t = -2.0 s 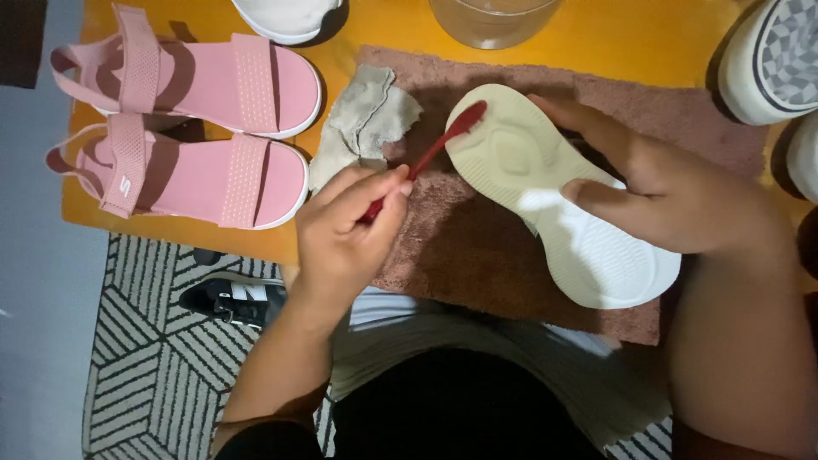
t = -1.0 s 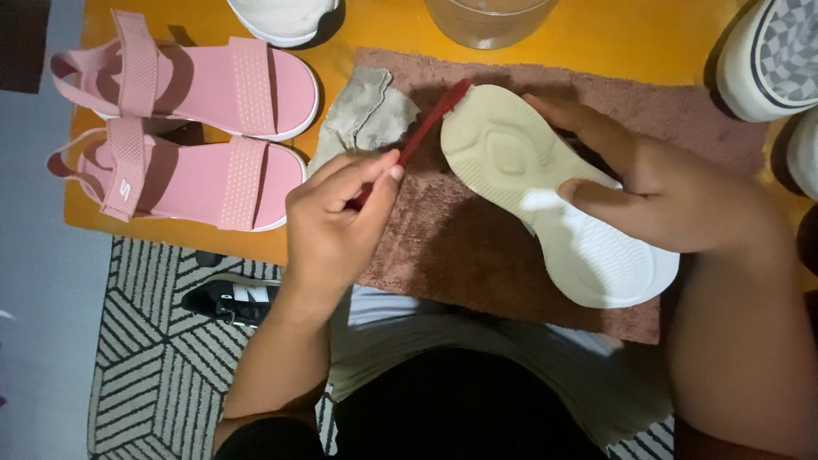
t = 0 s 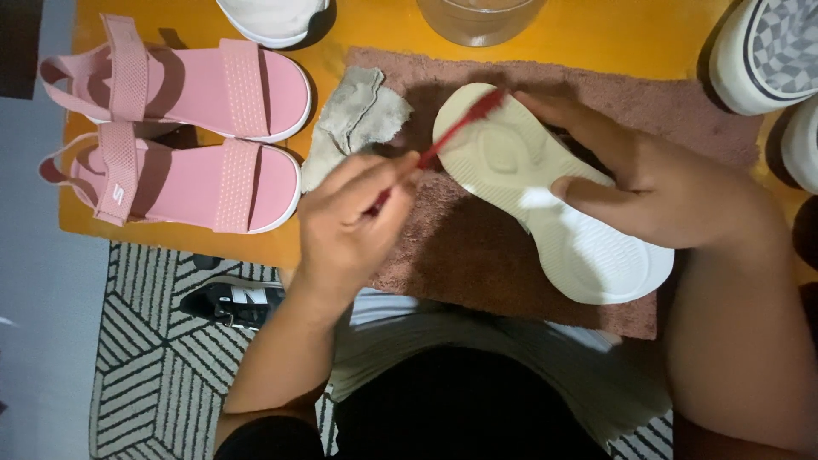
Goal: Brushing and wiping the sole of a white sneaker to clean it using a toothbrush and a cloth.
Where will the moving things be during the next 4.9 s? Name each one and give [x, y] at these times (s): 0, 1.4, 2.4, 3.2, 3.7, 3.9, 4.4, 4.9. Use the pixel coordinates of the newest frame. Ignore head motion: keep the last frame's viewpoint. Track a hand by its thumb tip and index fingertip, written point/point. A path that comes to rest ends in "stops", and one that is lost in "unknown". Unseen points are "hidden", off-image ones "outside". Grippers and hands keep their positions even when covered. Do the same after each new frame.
red toothbrush: [432, 151] [482, 181] [470, 167] [477, 172] [458, 160] [461, 164] [452, 155] [442, 143]
left hand: [413, 181]/[417, 162] [449, 205]/[454, 187] [447, 200]/[448, 185] [449, 202]/[451, 185] [437, 188]/[436, 167] [437, 200]/[440, 179] [427, 190]/[434, 166] [420, 184]/[425, 163]

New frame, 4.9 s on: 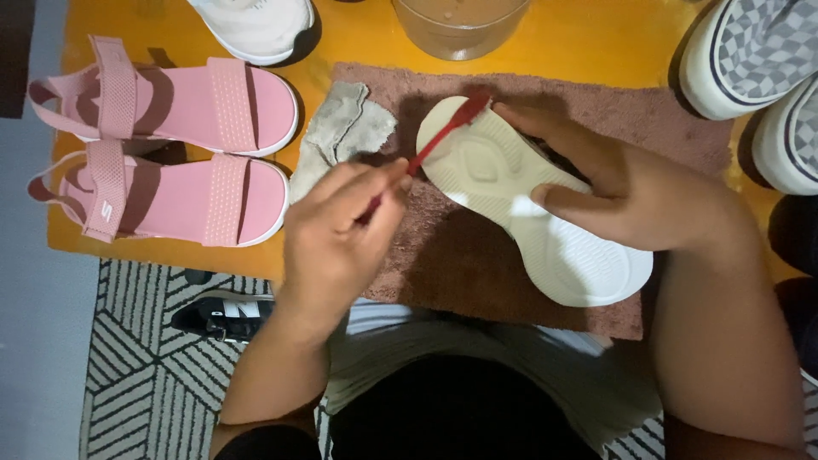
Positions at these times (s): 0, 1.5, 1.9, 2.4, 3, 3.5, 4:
red toothbrush: [424, 153] [425, 153] [454, 178] [441, 163] [448, 171] [464, 191] [474, 201]
left hand: [404, 193]/[408, 173] [409, 187]/[405, 162] [434, 209]/[436, 195] [419, 197]/[420, 172] [420, 197]/[428, 179] [438, 220]/[441, 204] [445, 223]/[451, 202]

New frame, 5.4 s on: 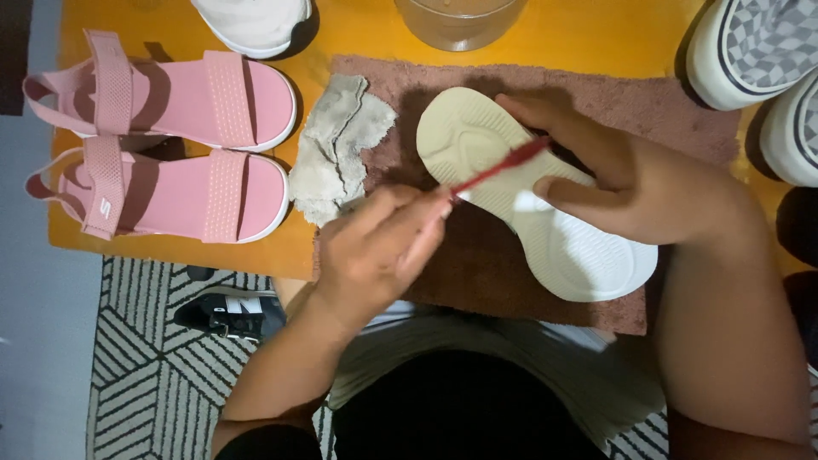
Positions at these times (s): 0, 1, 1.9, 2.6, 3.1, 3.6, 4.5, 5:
red toothbrush: [469, 184] [466, 178] [445, 169] [464, 180] [443, 164] [429, 143] [426, 145] [423, 148]
left hand: [442, 212]/[444, 196] [441, 208]/[437, 195] [414, 194]/[420, 178] [435, 206]/[438, 195] [418, 192]/[421, 171] [407, 179]/[407, 158] [405, 179]/[405, 161] [398, 176]/[402, 157]

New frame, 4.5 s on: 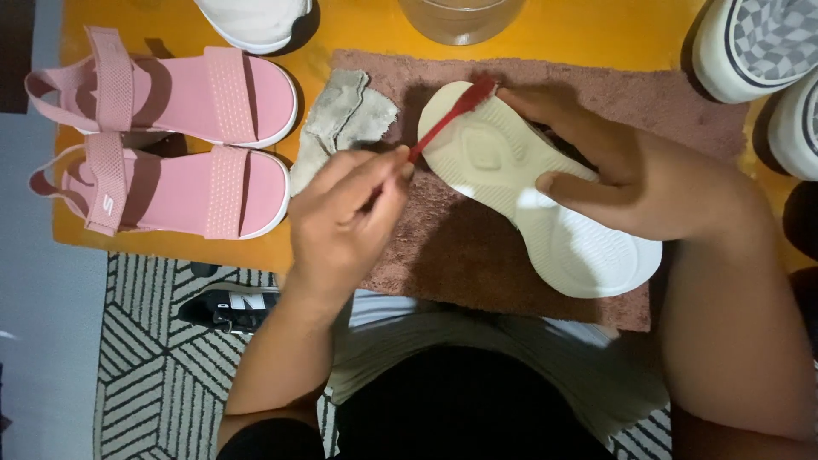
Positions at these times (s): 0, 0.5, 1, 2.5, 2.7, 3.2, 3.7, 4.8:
red toothbrush: [426, 141] [423, 143] [407, 140] [390, 139] [391, 139] [396, 148] [402, 152] [406, 169]
left hand: [405, 175]/[405, 156] [398, 172]/[401, 153] [391, 169]/[390, 148] [379, 172]/[379, 153] [378, 170]/[375, 150] [379, 180]/[378, 160] [383, 185]/[384, 167] [392, 196]/[387, 180]

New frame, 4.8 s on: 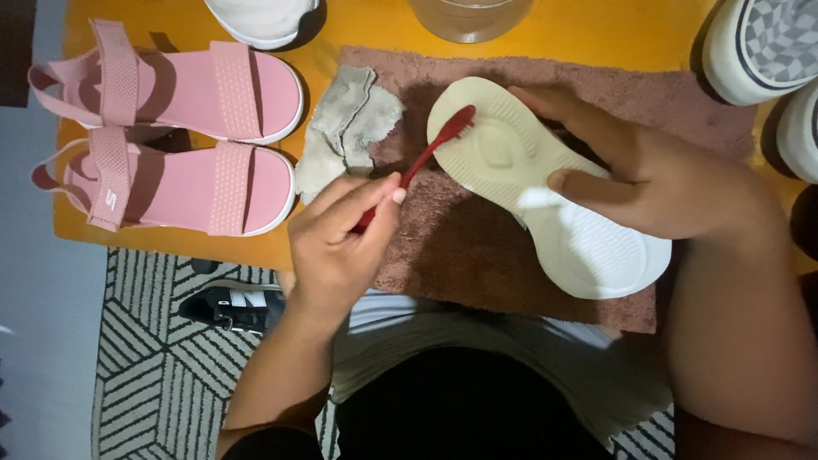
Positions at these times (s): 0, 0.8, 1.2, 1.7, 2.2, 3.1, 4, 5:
red toothbrush: [415, 167] [396, 155] [397, 157] [408, 177] [404, 172] [396, 171] [406, 179] [356, 175]
left hand: [400, 195]/[396, 178] [382, 190]/[375, 169] [383, 190]/[379, 170] [395, 204]/[391, 187] [390, 201]/[389, 185] [385, 200]/[381, 184] [391, 208]/[389, 188] [344, 208]/[343, 182]
right hand: [549, 180]/[507, 91] [552, 177]/[517, 89] [552, 172]/[514, 92] [553, 169]/[521, 95] [558, 168]/[529, 93] [558, 166]/[528, 93] [555, 167]/[524, 92] [564, 174]/[524, 101]

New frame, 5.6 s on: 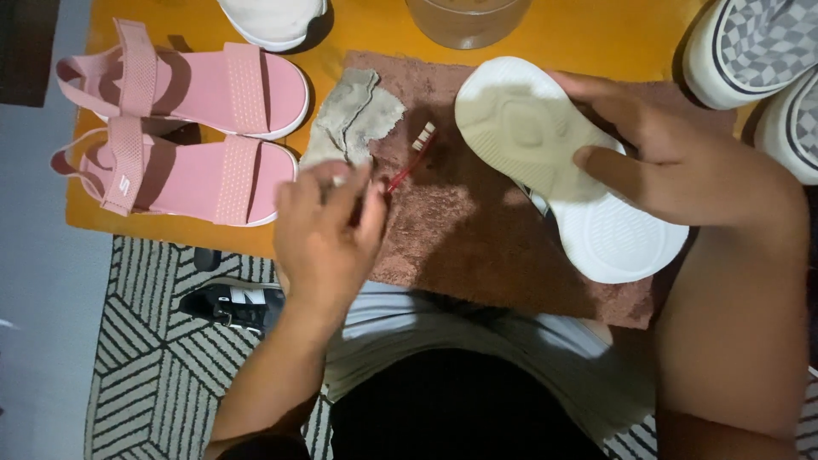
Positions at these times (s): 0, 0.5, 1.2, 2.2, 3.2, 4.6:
white sneaker: [566, 172] [566, 173] [566, 189] [560, 190] stops
grey cleaning cloth: [351, 121] [352, 101] [456, 126] [511, 136] [505, 93] [504, 95]
left hand: [381, 191]/[367, 163] [349, 134]/[336, 123] [456, 139]/[465, 88] [477, 189]/[515, 147] [486, 152]/[513, 105] [485, 165]/[521, 103]
right hand: [573, 149]/[534, 80] [574, 157]/[536, 80] [581, 172]/[550, 97] [563, 175]/[529, 102] [570, 179]/[532, 124] [572, 180]/[537, 103]

